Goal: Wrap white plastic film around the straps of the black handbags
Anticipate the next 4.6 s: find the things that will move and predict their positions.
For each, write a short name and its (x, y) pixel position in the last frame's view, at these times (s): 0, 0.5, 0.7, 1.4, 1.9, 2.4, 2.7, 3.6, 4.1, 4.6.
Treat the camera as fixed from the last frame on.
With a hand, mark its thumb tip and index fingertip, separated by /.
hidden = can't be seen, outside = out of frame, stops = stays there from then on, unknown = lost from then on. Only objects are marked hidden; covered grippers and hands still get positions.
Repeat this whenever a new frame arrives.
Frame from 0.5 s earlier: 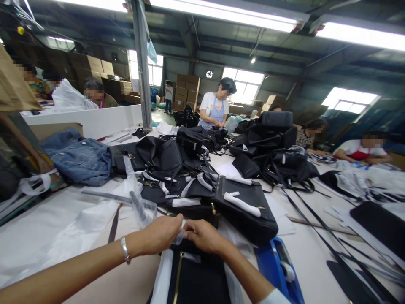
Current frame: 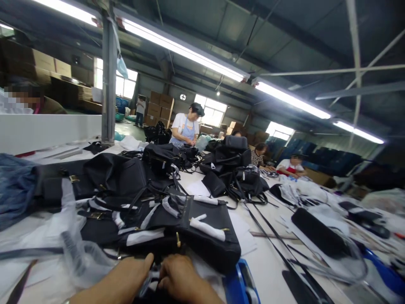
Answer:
black handbag with gold zipper: (155, 296) outside outside outside outside outside outside outside outside outside
translucent plastic film sleeve: (82, 253) (88, 248) (89, 254) (88, 258) (93, 253) (93, 254) (97, 256) (90, 225) (93, 228) (98, 233)
left hand: (140, 288)/(153, 268) (157, 287)/(168, 270) (149, 285)/(161, 274) (147, 274)/(155, 269) (149, 276)/(157, 272) (149, 267)/(155, 264) (146, 268)/(137, 284) (143, 222)/(137, 229) (138, 229)/(134, 229) (138, 249)/(136, 248)
right hand: (158, 289)/(158, 284) (163, 289)/(153, 284) (157, 292)/(153, 289) (159, 293)/(158, 286) (157, 292)/(156, 293) (153, 286)/(154, 276) (152, 280)/(153, 276) (145, 251)/(146, 265) (146, 249)/(146, 266) (140, 261)/(141, 263)

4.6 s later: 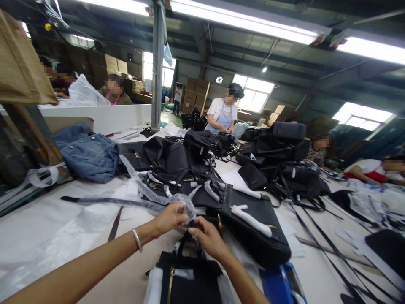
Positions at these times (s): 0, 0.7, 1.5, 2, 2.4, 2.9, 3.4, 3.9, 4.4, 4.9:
black handbag with gold zipper: (190, 280) (187, 282) (185, 276) (174, 282) (172, 276) (175, 282) (182, 293) (186, 291) (185, 299) (186, 291)
translucent plastic film sleeve: (161, 198) (162, 195) (162, 195) (157, 210) (153, 203) (159, 212) (162, 205) (171, 195) (172, 195) (169, 200)
left hand: (190, 219)/(189, 218) (189, 213)/(190, 210) (189, 217)/(192, 213) (190, 248)/(194, 240) (179, 209)/(178, 215) (177, 218)/(182, 223) (188, 215)/(190, 221) (192, 200)/(198, 198) (189, 201)/(197, 204) (193, 218)/(199, 226)
right hand: (191, 229)/(191, 230) (191, 220)/(187, 221) (192, 221)/(191, 235) (189, 238)/(186, 244) (180, 244)/(182, 253) (185, 242)/(184, 247) (184, 233)/(182, 235) (188, 222)/(184, 229) (191, 237)/(187, 229) (184, 232)/(185, 241)

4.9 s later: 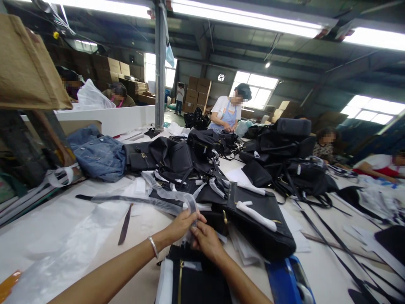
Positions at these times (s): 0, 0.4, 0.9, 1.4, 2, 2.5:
black handbag with gold zipper: (196, 279) (197, 279) (200, 283) (199, 285) (198, 287) (198, 291)
translucent plastic film sleeve: (177, 196) (178, 202) (182, 196) (182, 195) (179, 194) (180, 208)
left hand: (201, 213)/(206, 221) (202, 218)/(208, 212) (187, 196)/(195, 200) (198, 207)/(201, 210) (190, 203)/(192, 206) (198, 217)/(195, 223)
right hand: (192, 226)/(192, 234) (197, 223)/(196, 221) (196, 223)/(195, 226) (194, 223)/(193, 222) (200, 237)/(197, 235) (201, 232)/(202, 226)

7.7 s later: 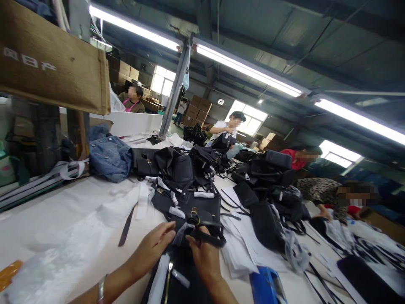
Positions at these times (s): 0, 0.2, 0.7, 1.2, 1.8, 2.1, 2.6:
black handbag with gold zipper: (180, 270) (179, 274) (187, 257) (186, 244) (178, 265) (179, 272) (192, 294)
left hand: (174, 237)/(177, 229) (197, 226)/(197, 234) (201, 225)/(199, 237) (200, 220)/(196, 231) (196, 258)/(193, 257) (197, 243)/(198, 247) (244, 230)/(248, 228)
right hand: (191, 237)/(191, 233) (189, 257)/(183, 252) (210, 249)/(206, 242) (227, 190)/(226, 193) (257, 197)/(252, 201) (311, 201)/(305, 206) outside

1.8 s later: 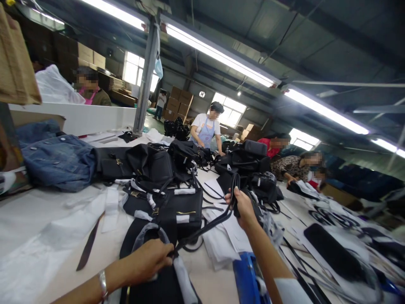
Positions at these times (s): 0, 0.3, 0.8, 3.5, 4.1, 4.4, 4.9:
black handbag with gold zipper: (155, 274) (154, 286) outside outside (120, 297) (128, 285) (151, 262)
left hand: (172, 265)/(169, 265) (172, 249)/(174, 253) (219, 229)/(224, 225) (95, 298)/outside outside outside outside/(41, 300)
right hand: (235, 188)/(231, 193) (284, 186)/(279, 192) outside/(397, 153) (209, 298)/(213, 273) outside (81, 288)/(90, 286) (113, 284)/(116, 264)

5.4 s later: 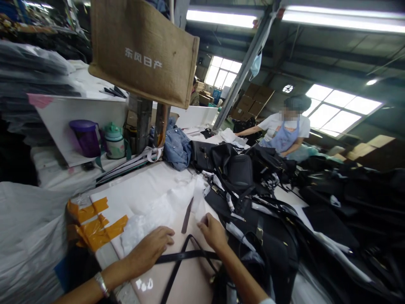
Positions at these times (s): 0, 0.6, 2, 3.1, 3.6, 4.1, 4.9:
white plastic film strip: (199, 201) (191, 221) hidden (248, 183) (218, 211) (222, 226) (219, 177)
left hand: (166, 245)/(174, 246) (168, 242)/(175, 239) (158, 221)/(154, 225) (157, 230)/(160, 226) (185, 196)/(186, 194) (204, 190)/(197, 185) (193, 182)/(195, 183)
right hand: (200, 224)/(203, 226) (189, 268)/(183, 270) unknown

